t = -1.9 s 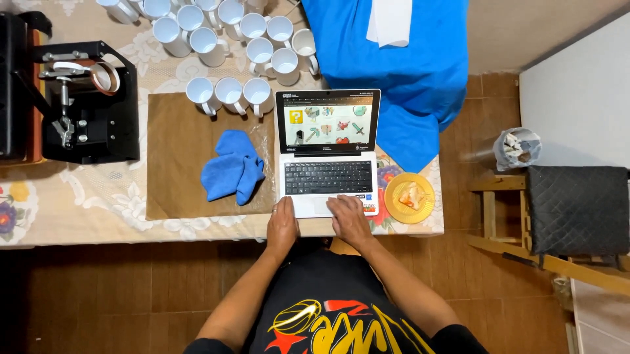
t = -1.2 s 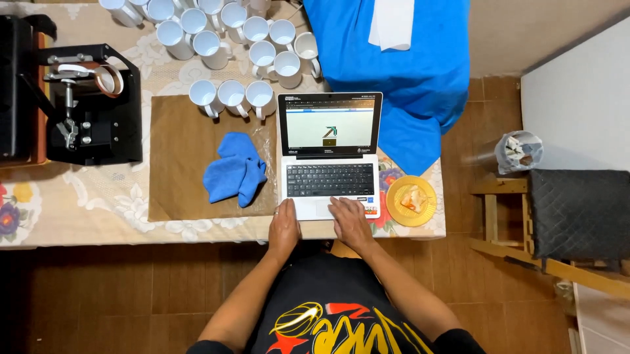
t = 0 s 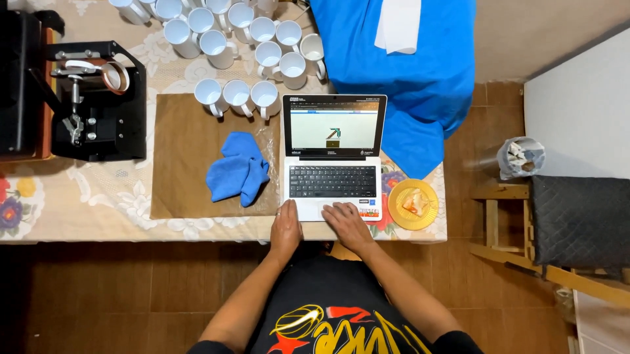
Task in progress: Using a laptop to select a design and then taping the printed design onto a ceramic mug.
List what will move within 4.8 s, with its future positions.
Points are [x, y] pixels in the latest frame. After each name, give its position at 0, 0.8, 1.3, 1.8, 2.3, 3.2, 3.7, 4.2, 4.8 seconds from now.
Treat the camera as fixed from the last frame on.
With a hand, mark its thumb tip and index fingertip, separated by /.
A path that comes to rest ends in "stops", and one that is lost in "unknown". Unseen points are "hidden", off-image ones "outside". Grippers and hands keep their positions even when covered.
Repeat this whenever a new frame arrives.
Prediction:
left hand: [294, 218]/[293, 199] [319, 202]/[302, 185] [326, 191]/[306, 179] [322, 196]/[307, 183] [322, 194]/[307, 181] [323, 194]/[307, 180] [322, 201]/[306, 184] [322, 203]/[306, 187] [323, 197]/[306, 183]

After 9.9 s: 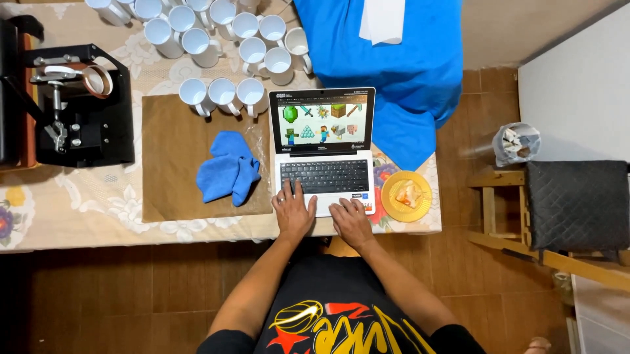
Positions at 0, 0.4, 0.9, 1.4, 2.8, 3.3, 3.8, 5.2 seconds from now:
left hand: [315, 195]/[298, 182] [315, 197]/[298, 184] [316, 198]/[298, 184] [315, 198]/[298, 184] [314, 198]/[297, 184] [315, 199]/[297, 184] [315, 199]/[297, 184] [343, 203]/[333, 180]
right hand: [332, 215]/[329, 205] [332, 216]/[329, 207] [333, 215]/[329, 205] [333, 216]/[329, 206] [334, 216]/[329, 204] [326, 220]/[316, 210] [327, 220]/[316, 210] [417, 212]/[426, 203]

